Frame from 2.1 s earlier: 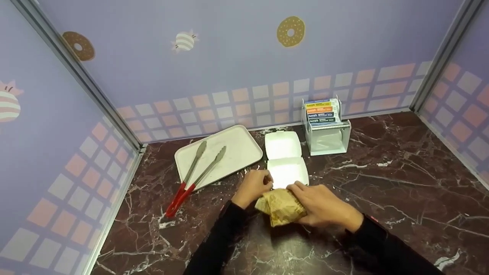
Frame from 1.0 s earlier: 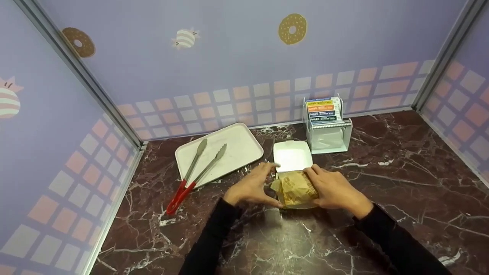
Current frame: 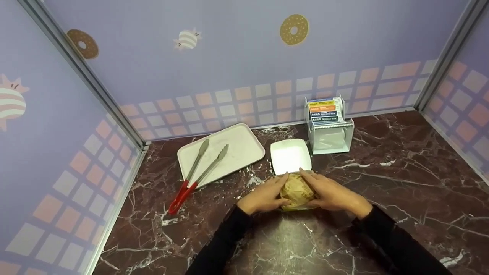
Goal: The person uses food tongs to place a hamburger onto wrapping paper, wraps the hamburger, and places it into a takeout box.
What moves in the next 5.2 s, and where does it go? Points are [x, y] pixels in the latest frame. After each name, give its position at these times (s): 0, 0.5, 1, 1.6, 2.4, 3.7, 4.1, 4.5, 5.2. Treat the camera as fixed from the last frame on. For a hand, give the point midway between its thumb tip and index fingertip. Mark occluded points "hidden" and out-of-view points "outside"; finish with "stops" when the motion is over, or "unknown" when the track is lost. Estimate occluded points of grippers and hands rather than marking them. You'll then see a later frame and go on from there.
right hand: [301, 183] [311, 184] [311, 184] [311, 188] [308, 189] [311, 191] stops

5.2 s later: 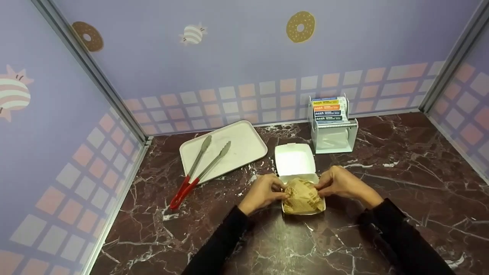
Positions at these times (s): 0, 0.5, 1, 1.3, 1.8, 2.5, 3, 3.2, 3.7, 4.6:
yellow and white clamshell takeout box: [296, 172] [299, 173] [299, 173] [298, 172] [298, 171] [302, 189] stops
left hand: [285, 190] [285, 188] [281, 179] [279, 176] [279, 174] [280, 179] [287, 192] stops
right hand: [314, 190] [314, 189] [314, 186] [313, 187] [314, 184] [312, 177] [312, 179] [314, 181] [314, 188] [316, 189]

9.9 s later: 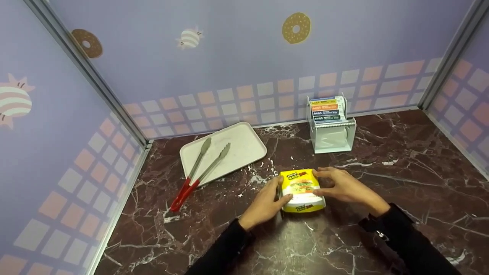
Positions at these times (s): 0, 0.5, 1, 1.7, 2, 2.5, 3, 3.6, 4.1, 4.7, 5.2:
yellow and white clamshell takeout box: [302, 190] [291, 183] [291, 183] [291, 183] [291, 183] [291, 183] [290, 183] [288, 184] [287, 182] stops
left hand: [285, 183] [277, 178] [276, 178] [276, 177] [276, 177] [276, 177] [278, 187] [274, 184] [275, 179] stops
right hand: [309, 179] [301, 171] [300, 171] [300, 170] [300, 171] [300, 171] [299, 173] [299, 183] [295, 178] [287, 173] [288, 171]

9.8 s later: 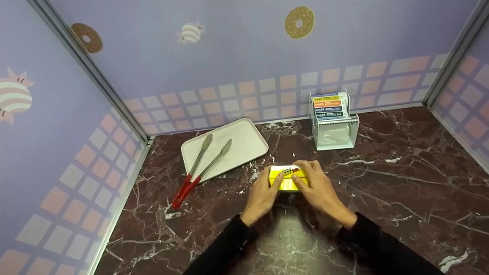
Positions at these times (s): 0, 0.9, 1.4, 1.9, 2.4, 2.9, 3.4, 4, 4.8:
left hand: [277, 168] [277, 171] [278, 171] [276, 169] [274, 174] [279, 178] stops
right hand: [291, 168] [287, 176] [294, 179] [296, 177] [291, 172] [293, 175] stops

